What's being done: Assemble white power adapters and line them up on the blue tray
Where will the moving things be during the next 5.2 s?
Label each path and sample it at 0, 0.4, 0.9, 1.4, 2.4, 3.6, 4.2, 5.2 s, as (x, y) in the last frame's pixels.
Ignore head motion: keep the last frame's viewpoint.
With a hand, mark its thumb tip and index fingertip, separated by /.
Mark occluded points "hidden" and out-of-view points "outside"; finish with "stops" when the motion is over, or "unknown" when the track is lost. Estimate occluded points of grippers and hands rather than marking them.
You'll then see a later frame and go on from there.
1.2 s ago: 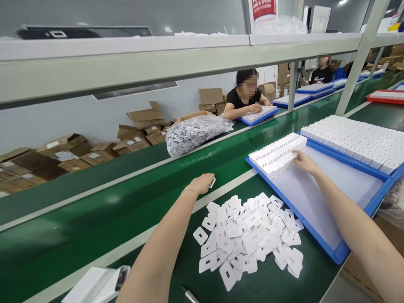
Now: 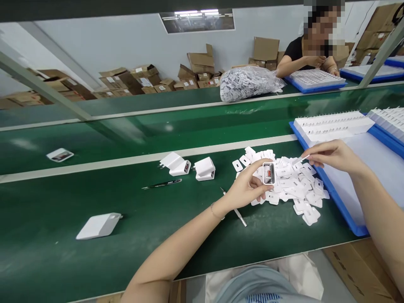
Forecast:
white power adapter: (268, 173) (275, 182) (273, 180) (273, 172) (353, 113) hidden hidden hidden
white power adapter: (204, 166) (204, 166) (204, 166) (204, 166) (204, 166) (207, 165) (261, 170) (268, 173)
white adapter end cover: (301, 158) (284, 177) (278, 180) (277, 176) hidden hidden hidden hidden
white adapter end cover: hidden hidden hidden hidden hidden hidden (287, 161) (274, 174)
left hand: (275, 188)/(274, 163) (278, 196)/(281, 170) (273, 190)/(276, 169) (281, 183)/(272, 167) (253, 155)/(256, 156) (217, 170)/(211, 160) (266, 181)/(265, 160) (269, 184)/(265, 166)
right hand: (306, 158)/(300, 159) (282, 173)/(280, 170) (274, 182)/(266, 156) (275, 175)/(263, 162) (345, 119)/(350, 108) (278, 163)/(273, 159) (285, 165)/(281, 167) (271, 175)/(260, 158)

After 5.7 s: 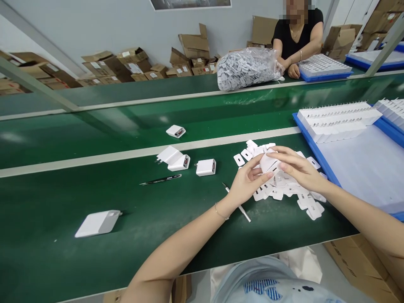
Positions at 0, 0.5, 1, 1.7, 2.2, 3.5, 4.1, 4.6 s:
white power adapter: (270, 165) (272, 165) (272, 167) (315, 132) (336, 124) (386, 127) (358, 132) hidden
white power adapter: (175, 131) (175, 131) (175, 131) (175, 131) (175, 131) (253, 121) (257, 119) (234, 155)
white adapter end cover: (275, 168) (277, 170) (277, 171) (300, 135) (323, 126) hidden hidden hidden
left hand: (275, 173)/(271, 154) (276, 176)/(273, 154) (279, 177)/(274, 159) (254, 146)/(257, 140) (316, 116)/(315, 125) (270, 115)/(268, 112) (261, 124)/(261, 115) (244, 165)/(239, 147)
right hand: (277, 167)/(263, 157) (278, 168)/(265, 164) (277, 164)/(268, 167) (315, 137)/(311, 122) (342, 126)/(333, 118) (378, 126)/(389, 119) (356, 131)/(356, 130) (361, 126)/(373, 112)

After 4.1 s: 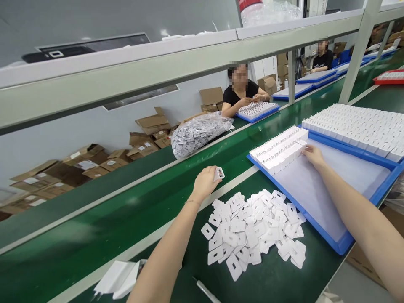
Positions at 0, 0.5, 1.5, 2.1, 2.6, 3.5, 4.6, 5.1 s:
white power adapter: (218, 173) (193, 241) (187, 297) (203, 289) (204, 293) (211, 278) (270, 137) hidden
white adapter end cover: hidden hidden (238, 212) (209, 273) (219, 281) hidden hidden hidden
left hand: (221, 178)/(219, 170) (201, 251)/(191, 232) (222, 273)/(207, 251) (235, 276)/(213, 262) (230, 286)/(212, 278) (227, 290)/(210, 267) (212, 273)/(216, 266) (210, 269)/(215, 266)
right hand: (301, 146)/(302, 145) (299, 144)/(300, 132) (243, 212)/(240, 211) (230, 274)/(195, 299) (227, 280)/(197, 269) (230, 284)/(194, 279) (290, 134)/(293, 129) unknown

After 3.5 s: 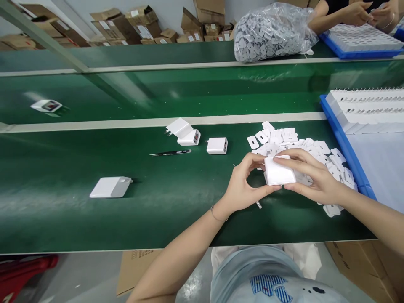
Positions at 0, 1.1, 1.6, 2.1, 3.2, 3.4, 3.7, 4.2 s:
white power adapter: (279, 170) outside hidden hidden hidden hidden hidden hidden
white power adapter: (217, 146) (217, 146) (217, 146) (217, 146) (208, 150) (228, 150) (270, 165) (278, 183)
white adapter end cover: hidden hidden hidden hidden (312, 142) (326, 140) (302, 151) (288, 183)
left hand: (283, 187)/(270, 164) (262, 170)/(265, 168) (259, 166)/(262, 167) (242, 156)/(244, 143) (212, 157)/(217, 145) (232, 160)/(230, 139) (274, 182)/(274, 153) (286, 197)/(290, 169)
right hand: (284, 186)/(272, 160) outside unknown

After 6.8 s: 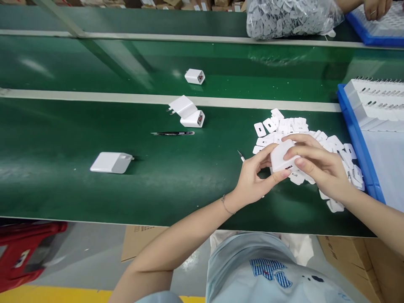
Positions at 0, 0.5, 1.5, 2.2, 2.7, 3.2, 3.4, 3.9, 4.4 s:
white power adapter: (283, 157) (284, 159) hidden hidden outside hidden hidden hidden hidden
white power adapter: (194, 77) (194, 77) (194, 77) (194, 77) (269, 74) (275, 122) (316, 167) (314, 179) (306, 176)
white adapter end cover: hidden hidden hidden hidden hidden hidden hidden (326, 141) (303, 172)
left hand: (292, 171)/(288, 149) (288, 167)/(286, 151) (270, 150)/(286, 164) (269, 104)/(272, 104) (268, 84)/(268, 77) (262, 132)/(266, 110) (281, 162)/(285, 132) (292, 176)/(290, 143) (294, 188)/(306, 162)

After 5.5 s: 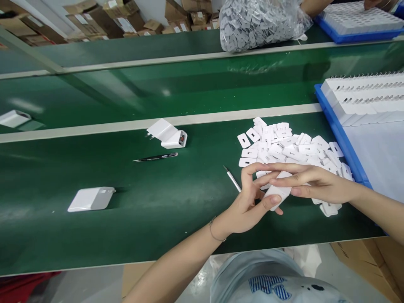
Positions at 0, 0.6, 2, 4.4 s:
left hand: (280, 197)/(271, 174) (275, 191)/(283, 185) (293, 199)/(278, 171) unknown
right hand: (289, 193)/(266, 183) (286, 197)/(267, 173) (288, 193)/(274, 195) outside

